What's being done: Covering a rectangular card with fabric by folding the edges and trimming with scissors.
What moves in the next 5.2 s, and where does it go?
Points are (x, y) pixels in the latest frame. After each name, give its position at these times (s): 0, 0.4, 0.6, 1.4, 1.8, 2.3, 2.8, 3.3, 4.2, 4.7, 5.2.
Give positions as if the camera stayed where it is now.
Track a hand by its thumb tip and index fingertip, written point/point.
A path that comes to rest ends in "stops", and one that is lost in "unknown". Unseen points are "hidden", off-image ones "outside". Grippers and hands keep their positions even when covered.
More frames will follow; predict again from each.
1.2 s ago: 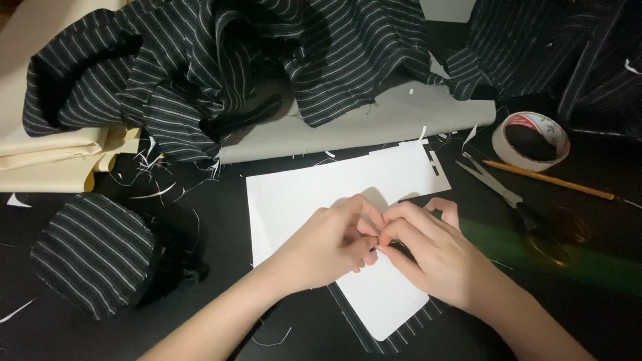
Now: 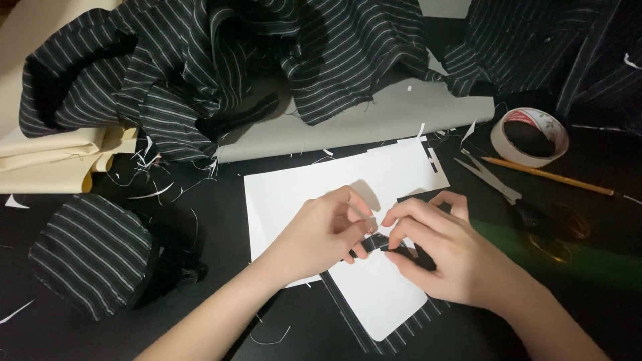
white card with pinstriped fabric backing: (382, 290) (383, 292) (383, 291) (382, 293) (380, 292) (378, 293) (378, 293) (377, 293) (371, 290) (366, 286) (363, 282)
scissors with black and amber handles: (522, 206) (522, 206) (522, 206) (522, 206) (522, 206) (522, 206) (522, 206) (522, 206) (522, 206) (525, 212) (515, 224)
loose thin thread: (371, 229) (370, 228) (372, 230) (369, 228) (368, 224) (364, 223) (362, 222) (358, 212) (357, 209) (349, 205) (344, 204)
left hand: (370, 224)/(369, 222) (366, 227)/(372, 225) (371, 226)/(371, 225) (351, 223)/(368, 221) (351, 213)/(359, 219) (339, 214)/(352, 215) (338, 211)/(348, 209) (323, 205)/(340, 197) (336, 185)/(349, 196) (333, 178)/(343, 191) (325, 176)/(336, 188)
right hand: (393, 253)/(401, 255) (378, 251)/(381, 238) (382, 242)/(383, 245) (396, 260)/(400, 264) (399, 267)/(396, 267) (394, 272)/(402, 276) (394, 270)/(394, 271) (394, 271)/(385, 259) (504, 222)/(504, 200) (546, 244)/(558, 219) (516, 254)/(513, 223)

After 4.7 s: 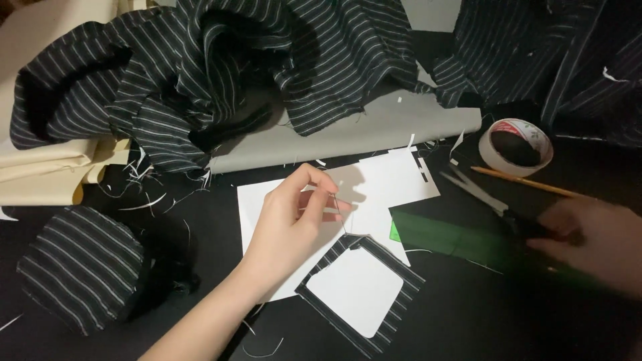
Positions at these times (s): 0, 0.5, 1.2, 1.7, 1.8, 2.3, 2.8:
scissors with black and amber handles: (512, 217) (500, 228) (423, 251) (421, 251) (421, 251) (432, 245) (537, 200)
left hand: (324, 185)/(334, 198) (317, 184)/(328, 195) (318, 185)/(331, 196) (319, 185)/(332, 196) (320, 185)/(332, 197) (316, 181)/(328, 190) (188, 168)/(196, 152)
right hand: (533, 247)/(545, 224) (504, 258)/(501, 228) (452, 273)/(464, 269) (452, 270)/(464, 268) (451, 268)/(464, 270) (458, 272)/(471, 265) (552, 231)/(572, 207)

